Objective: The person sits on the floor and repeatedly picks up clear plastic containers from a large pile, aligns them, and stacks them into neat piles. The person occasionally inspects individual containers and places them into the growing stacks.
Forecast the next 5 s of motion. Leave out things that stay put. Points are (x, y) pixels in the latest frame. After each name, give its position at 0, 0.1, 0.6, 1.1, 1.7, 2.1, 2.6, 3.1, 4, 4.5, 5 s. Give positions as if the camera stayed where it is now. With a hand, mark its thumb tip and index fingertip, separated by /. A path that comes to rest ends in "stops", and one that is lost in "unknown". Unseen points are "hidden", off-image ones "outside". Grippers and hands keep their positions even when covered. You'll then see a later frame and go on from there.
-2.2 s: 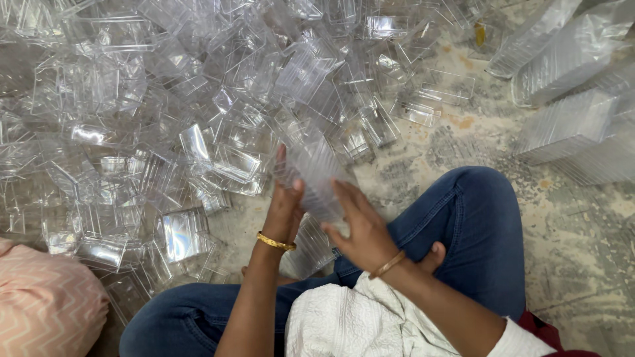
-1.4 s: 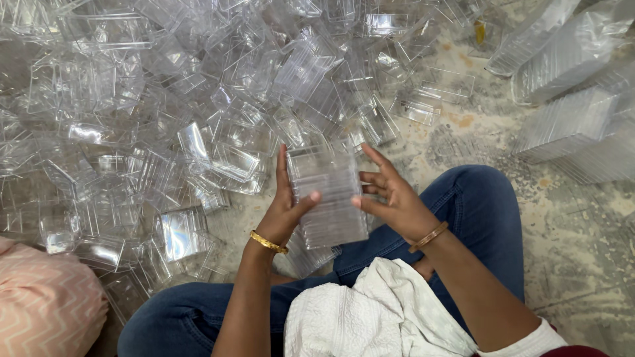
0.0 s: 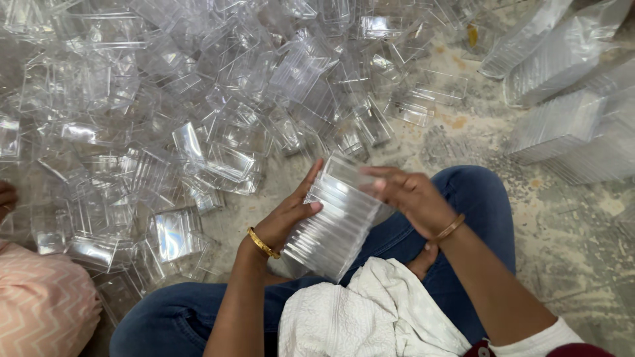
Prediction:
stack of clear plastic containers: (332, 218) (329, 221) (301, 217) (259, 166) (290, 181) (307, 196) (324, 218) (313, 207) (305, 203) (319, 189) (308, 158)
clear plastic container: hidden (345, 184) (361, 172) (322, 228) hidden hidden hidden hidden hidden hidden hidden
clear plastic container: (440, 86) (440, 86) (440, 86) (440, 86) (440, 86) (414, 140) (338, 181) hidden hidden hidden hidden
left hand: (320, 205)/(318, 161) (317, 197)/(318, 163) (294, 193)/(291, 164) (231, 161)/(207, 133) (255, 156)/(249, 136) (287, 165)/(283, 146) (313, 185)/(315, 160) (298, 179)/(298, 154) (284, 170)/(279, 151) (286, 164)/(282, 144) (305, 178)/(291, 152)
right hand: (378, 181)/(370, 194) (370, 197)/(366, 213) (385, 186)/(378, 180) (342, 239)/(332, 231) (410, 108)/(426, 77) (421, 131)/(414, 125) (344, 177)/(332, 173) (482, 145)/(489, 121) (453, 139)/(456, 131) (326, 220)/(358, 141) (324, 205)/(342, 141)

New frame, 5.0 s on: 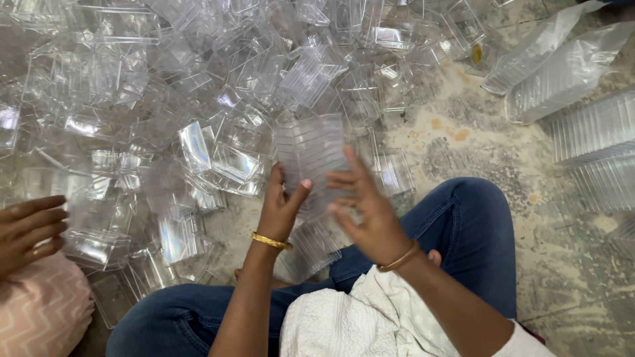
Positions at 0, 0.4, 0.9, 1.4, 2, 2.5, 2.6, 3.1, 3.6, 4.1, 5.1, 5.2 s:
stack of clear plastic containers: (313, 164) (333, 199) (330, 205) (329, 209) (332, 207) (327, 224) (329, 223) (331, 207) (394, 191) (578, 184) (581, 176) (581, 176)
left hand: (310, 183)/(296, 157) (304, 181)/(310, 166) (314, 181)/(315, 182) (315, 186)/(314, 181) (315, 184)/(319, 192) (313, 188)/(316, 173) (316, 186)/(317, 168) (305, 173)/(310, 163) (337, 135)/(344, 128) (232, 164)/(192, 143) (301, 190)/(268, 157) (308, 190)/(272, 157)
right hand: (329, 211)/(349, 148) (363, 194)/(363, 155) (362, 198)/(359, 175) (361, 204)/(358, 186) (367, 197)/(366, 183) (402, 169)/(403, 165) (392, 171)/(398, 173) (376, 203)/(389, 152) (413, 219)/(431, 173) (577, 191)/(595, 202) (371, 209)/(365, 204) (367, 202)/(364, 199)

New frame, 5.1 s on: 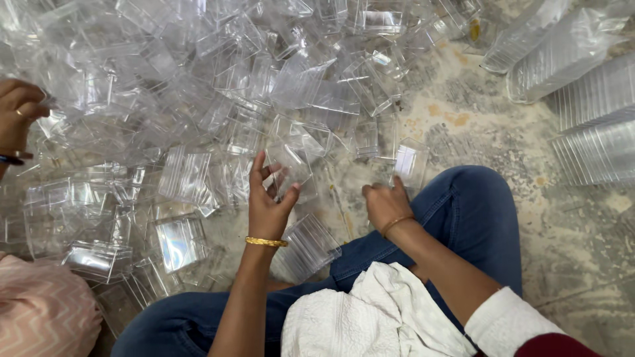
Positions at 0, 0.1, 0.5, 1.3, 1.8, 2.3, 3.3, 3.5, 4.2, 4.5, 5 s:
stack of clear plastic containers: (288, 169) (291, 172) (319, 186) (290, 181) (297, 177) (280, 165) (301, 178) (306, 180) (307, 189) (321, 199) (331, 218)
clear plastic container: hidden hidden hidden hidden hidden hidden (347, 136) (308, 156) hidden hidden hidden
left hand: (298, 188)/(262, 156) (305, 186)/(266, 156) (337, 204)/(290, 165) (295, 174)/(269, 157) (296, 175)/(265, 160) (277, 170)/(247, 157) (276, 169)/(269, 163) (281, 171)/(273, 166) (284, 165)/(283, 153) (304, 176)/(297, 163) (316, 184)/(315, 160)
right hand: (372, 200)/(366, 195) (367, 194)/(365, 191) (354, 193)/(346, 185) (369, 152)/(379, 134) (332, 186)/(329, 188) (334, 147)/(334, 149) (363, 154)/(360, 152) (333, 182)/(326, 170) (364, 81)/(375, 44) (405, 130)/(399, 125) (345, 198)/(327, 178)

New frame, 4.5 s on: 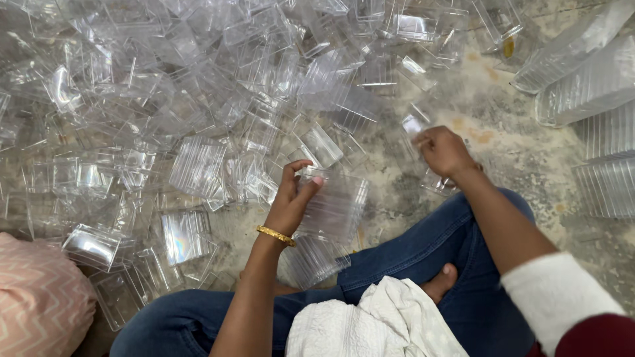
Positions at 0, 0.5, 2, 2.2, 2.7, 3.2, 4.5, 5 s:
stack of clear plastic containers: (332, 205) (342, 226) (294, 186) (302, 192) (323, 211) (324, 227) (291, 189) (278, 180)
left hand: (318, 180)/(311, 165) (331, 190)/(331, 164) (270, 162)/(259, 135) (280, 168)/(270, 139) (307, 176)/(300, 149) (320, 188)/(319, 182) (259, 156)/(262, 150) (234, 153)/(237, 145)
right hand: (422, 141)/(416, 135) (357, 206)/(341, 184) (379, 215)/(371, 204) (351, 235)/(343, 226) (378, 180)/(371, 178) (378, 199)/(373, 195) (365, 227)/(360, 213) (362, 230)/(350, 215)

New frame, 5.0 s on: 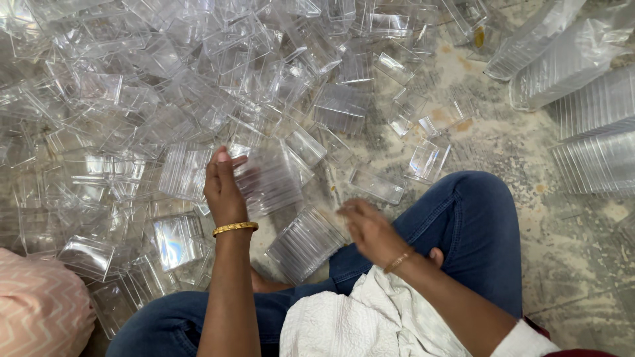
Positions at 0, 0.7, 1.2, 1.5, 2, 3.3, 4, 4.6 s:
stack of clear plastic containers: (266, 180) (238, 174) (234, 173) (287, 185) (308, 219) (305, 220) (271, 170) (312, 185)
clear plastic container: hidden (287, 167) (303, 176) (345, 182) (328, 188) hidden hidden hidden
left hand: (220, 157)/(224, 149) (180, 164)/(182, 150) (180, 161)/(181, 146) (257, 153)/(258, 145) (296, 178)/(297, 156) (294, 182)/(299, 157) (231, 158)/(224, 133) (279, 166)/(267, 140)
right hand: (353, 224)/(340, 210) (294, 194)/(294, 153) (307, 202)/(312, 168) (354, 202)/(359, 166) (348, 183)/(336, 177) (388, 176)/(383, 160) (349, 230)/(347, 216) (339, 217)/(341, 177)

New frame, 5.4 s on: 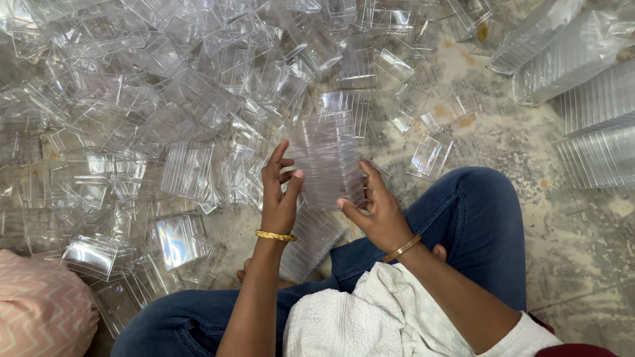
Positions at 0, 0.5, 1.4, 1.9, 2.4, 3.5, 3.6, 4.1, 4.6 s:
stack of clear plastic containers: (325, 164) (307, 176) (350, 209) (331, 206) (328, 209) (258, 156) (260, 157) (278, 170) (275, 167)
clear plastic container: (366, 172) (366, 172) (366, 172) (366, 172) (366, 172) (366, 172) (366, 172) (366, 170) (386, 171)
left hand: (302, 171)/(285, 143) (271, 164)/(298, 152) (324, 209)/(327, 162) (318, 190)/(310, 156) (325, 194)/(317, 157) (221, 156)/(206, 142) (225, 153)/(209, 137) (255, 158)/(237, 140) (246, 157)/(228, 140)
right hand: (340, 203)/(360, 160) (322, 228)/(319, 183) (396, 212)/(368, 169) (379, 187)/(362, 167) (377, 193)/(369, 178) (353, 216)/(342, 202) (355, 219)/(337, 206) (361, 183)/(361, 158) (390, 189)/(393, 137)

